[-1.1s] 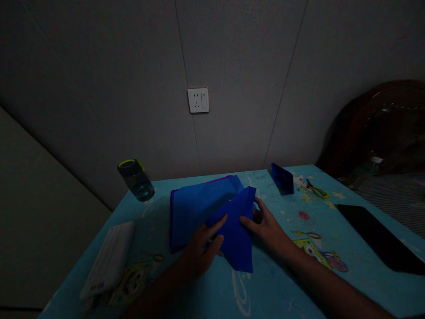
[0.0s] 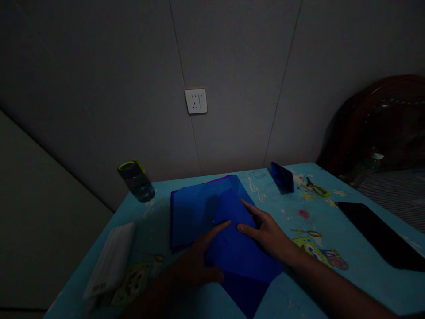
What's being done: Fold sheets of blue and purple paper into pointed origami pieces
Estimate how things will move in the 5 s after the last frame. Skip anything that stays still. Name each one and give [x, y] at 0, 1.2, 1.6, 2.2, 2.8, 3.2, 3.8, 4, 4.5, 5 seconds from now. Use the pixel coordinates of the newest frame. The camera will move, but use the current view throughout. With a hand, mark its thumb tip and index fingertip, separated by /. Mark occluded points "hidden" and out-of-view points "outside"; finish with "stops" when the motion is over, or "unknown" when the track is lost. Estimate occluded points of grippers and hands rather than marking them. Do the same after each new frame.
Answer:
dark blue folded origami paper: [239, 246] [227, 221] [227, 212] [221, 217] [231, 220] [232, 225] [228, 211] [228, 213] [224, 210] [222, 207]
left hand: [226, 281]/[226, 223] [224, 233]/[222, 211] [221, 232]/[219, 211] [216, 234]/[197, 202] [208, 220]/[204, 210] [207, 216]/[209, 225] [202, 212]/[204, 211] [202, 212]/[203, 209] [199, 209]/[190, 206] [194, 210]/[191, 205]
right hand: [239, 226]/[235, 198] [239, 229]/[230, 211] [228, 248]/[223, 216] [244, 233]/[229, 213] [248, 212]/[240, 206] [246, 215]/[241, 199] [252, 204]/[249, 192] [252, 204]/[249, 200] [248, 211]/[245, 203] [250, 210]/[243, 205]

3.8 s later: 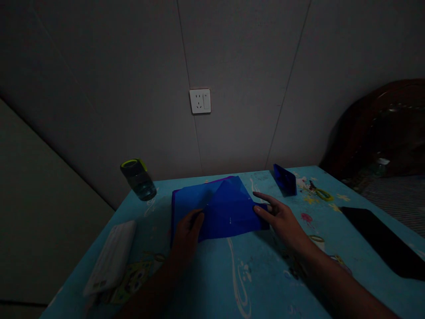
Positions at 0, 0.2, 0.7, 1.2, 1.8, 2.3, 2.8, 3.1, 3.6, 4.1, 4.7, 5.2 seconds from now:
dark blue folded origami paper: [230, 213] [230, 214] [227, 211] [224, 208] [224, 206] [237, 204] [231, 208] [229, 204] [226, 202] [229, 201] [227, 201] [226, 203]
left hand: [204, 213]/[206, 211] [204, 212]/[205, 209] [201, 209]/[192, 205] [196, 210]/[193, 205] [194, 213]/[196, 203] [210, 247]/[205, 209] [204, 236]/[207, 218] [199, 224]/[203, 222] [195, 216]/[197, 218] [197, 217]/[201, 216] [195, 215]/[197, 220] [195, 214]/[195, 222]
right hand: [255, 206]/[251, 193] [255, 206]/[252, 202] [251, 213]/[248, 205] [253, 212]/[246, 207] [262, 215]/[249, 201] [270, 211]/[260, 188] [260, 215]/[250, 192] [259, 213]/[249, 195] [256, 217]/[250, 203] [256, 215]/[255, 190] [255, 222]/[253, 194] [255, 224]/[248, 204]

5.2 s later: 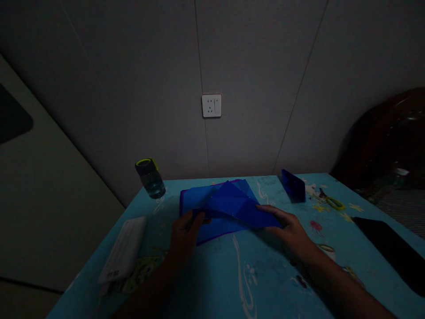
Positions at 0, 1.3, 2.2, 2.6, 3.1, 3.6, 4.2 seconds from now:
left hand: [204, 214]/[203, 221] [207, 217]/[205, 211] [204, 213]/[201, 204] [209, 215]/[211, 211] [204, 217]/[210, 214] [213, 216]/[208, 206] [215, 217]/[217, 234]
right hand: [262, 227]/[256, 208] [264, 238]/[253, 222] [265, 206]/[272, 202] [268, 206]/[277, 205] [261, 210]/[256, 213] [263, 210]/[262, 224] [267, 205]/[264, 203]

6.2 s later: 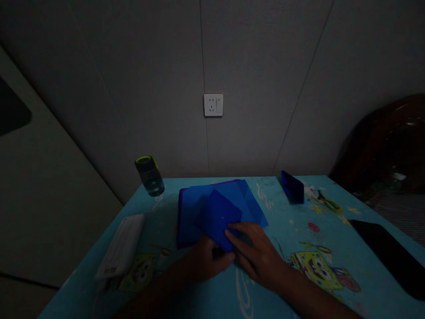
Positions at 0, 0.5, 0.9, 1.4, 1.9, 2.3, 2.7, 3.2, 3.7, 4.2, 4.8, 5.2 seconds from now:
dark blue folded origami paper: [218, 219] [217, 216] [232, 222] [239, 234] [234, 225] [228, 216] [229, 216] [231, 217] [232, 222] [237, 231] [232, 227] [235, 226]
left hand: [233, 255]/[228, 251] [227, 232]/[229, 248] [228, 233]/[222, 240] [232, 240]/[227, 258] [227, 230]/[223, 248] [225, 227]/[231, 237] [221, 225]/[226, 234] [215, 223]/[218, 211] [219, 231]/[221, 223] [219, 230]/[221, 216] [216, 225]/[220, 209] [226, 239]/[224, 211]
right hand: [239, 249]/[226, 233] [247, 234]/[240, 216] [243, 227]/[243, 225] [253, 217]/[249, 234] [258, 217]/[249, 209] [245, 237]/[239, 215] [247, 236]/[241, 215] [248, 235]/[242, 214] [254, 228]/[245, 219] [254, 220]/[250, 209] [245, 231]/[236, 226] [244, 233]/[238, 234]

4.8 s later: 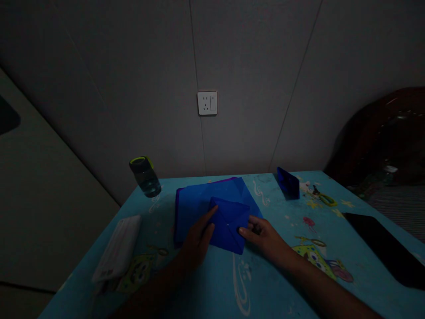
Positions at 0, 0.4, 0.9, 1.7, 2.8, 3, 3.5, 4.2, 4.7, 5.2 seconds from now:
dark blue folded origami paper: [228, 225] [231, 224] [228, 225] [227, 227] [224, 223] [225, 225] [230, 234] [231, 231] [235, 238] [233, 241]
left hand: [212, 223]/[216, 207] [222, 237]/[220, 209] [223, 234]/[228, 233] [219, 229]/[216, 225] [220, 223]/[213, 233] [221, 225]/[215, 234] [226, 232]/[222, 241] [223, 226]/[217, 238] [223, 231]/[213, 248] [225, 238]/[221, 241]
right hand: [240, 229]/[232, 223] [240, 231]/[235, 232] [237, 230]/[240, 219] [236, 228]/[246, 238] [245, 223]/[234, 218] [244, 226]/[234, 226] [245, 234]/[237, 224] [242, 240]/[234, 209] [241, 227]/[232, 226] [237, 233]/[242, 249]

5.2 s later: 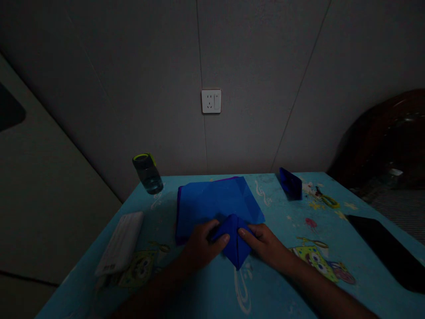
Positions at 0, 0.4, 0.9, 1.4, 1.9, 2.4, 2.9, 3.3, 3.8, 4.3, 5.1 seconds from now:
dark blue folded origami paper: [235, 239] [233, 242] [237, 254] [237, 250] [228, 222] [227, 219] [228, 226] [230, 238] [231, 230] [233, 240] [231, 232]
left hand: [227, 237]/[223, 239] [231, 240]/[231, 231] [234, 254]/[233, 234] [228, 243]/[223, 227] [209, 215]/[204, 211] [212, 217]/[211, 215] [221, 233]/[222, 231] [223, 235]/[226, 225] [229, 233]/[226, 257] [226, 233]/[223, 261] [229, 234]/[224, 231]
right hand: [239, 231]/[243, 248] [236, 235]/[236, 251] [235, 236]/[244, 249] [242, 227]/[245, 240] [254, 212]/[249, 216] [244, 230]/[240, 213] [238, 240]/[232, 229] [238, 233]/[236, 229] [239, 228]/[247, 237] [239, 236]/[232, 250] [248, 229]/[237, 211]

